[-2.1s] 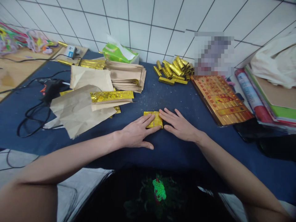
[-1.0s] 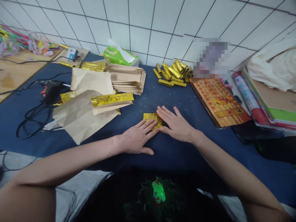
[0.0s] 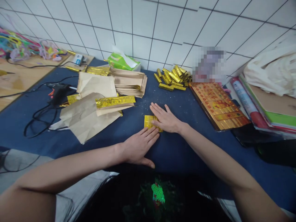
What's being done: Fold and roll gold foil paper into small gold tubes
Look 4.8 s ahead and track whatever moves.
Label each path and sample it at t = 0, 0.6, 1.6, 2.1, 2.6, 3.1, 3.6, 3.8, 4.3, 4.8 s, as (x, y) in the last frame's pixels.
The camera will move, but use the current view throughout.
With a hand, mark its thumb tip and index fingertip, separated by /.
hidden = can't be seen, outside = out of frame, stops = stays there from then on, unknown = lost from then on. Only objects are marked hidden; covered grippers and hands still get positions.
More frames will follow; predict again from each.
left hand: (156, 170)/(160, 135) (156, 168)/(160, 135) (151, 133)/(152, 133) (151, 129)/(152, 130) (149, 125)/(152, 127) (148, 126)/(147, 127) (148, 128)/(147, 130) (148, 128)/(148, 128) (147, 137)/(148, 133) (148, 142)/(148, 133)
right hand: (149, 124)/(147, 109) (146, 112)/(146, 100) (160, 131)/(159, 132) (161, 128)/(157, 129) (161, 125)/(157, 127) (161, 125)/(157, 128) (161, 127)/(158, 129) (161, 128)/(159, 129) (163, 134)/(160, 131) (164, 135)/(158, 131)

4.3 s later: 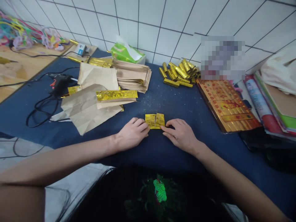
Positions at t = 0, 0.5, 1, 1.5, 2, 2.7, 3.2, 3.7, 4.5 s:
small folded gold foil paper: (155, 121) (155, 121) (155, 121) (154, 119) (155, 119) (155, 118) (153, 118) (155, 118) (177, 105)
left hand: (148, 134)/(149, 130) (148, 139)/(149, 130) (151, 131)/(150, 130) (149, 128)/(152, 128) (150, 127)/(155, 126) (148, 116)/(152, 118) (150, 116)/(151, 114) (149, 115)/(150, 116) (172, 100)/(175, 104)
right hand: (165, 132)/(161, 129) (166, 133)/(159, 129) (163, 129)/(160, 129) (163, 126)/(159, 126) (161, 127)/(155, 127) (160, 116)/(158, 118) (159, 114)/(157, 117) (159, 115)/(156, 112) (186, 102)/(183, 112)

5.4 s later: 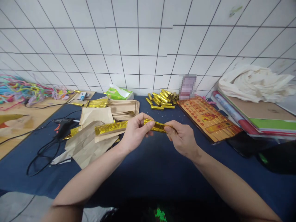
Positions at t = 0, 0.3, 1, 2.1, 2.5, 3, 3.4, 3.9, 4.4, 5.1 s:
small folded gold foil paper: (156, 126) (156, 130) (157, 126) (154, 126) (157, 125) (158, 128) (159, 132) (157, 128) stops
left hand: (156, 122)/(153, 124) (155, 125)/(154, 129) (163, 129)/(156, 130) (150, 123)/(151, 120) (152, 121)/(153, 120) (152, 124)/(153, 129) (156, 129)/(156, 133) (152, 123)/(152, 126) (153, 124)/(151, 131) (151, 122)/(149, 130)
right hand: (165, 127)/(163, 132) (160, 129)/(159, 134) (163, 127)/(161, 132) (156, 130)/(157, 125) (157, 129)/(163, 135) (155, 135)/(160, 138) (155, 136)/(159, 143) (158, 133)/(164, 139) (158, 128)/(164, 136) (159, 129)/(164, 138)

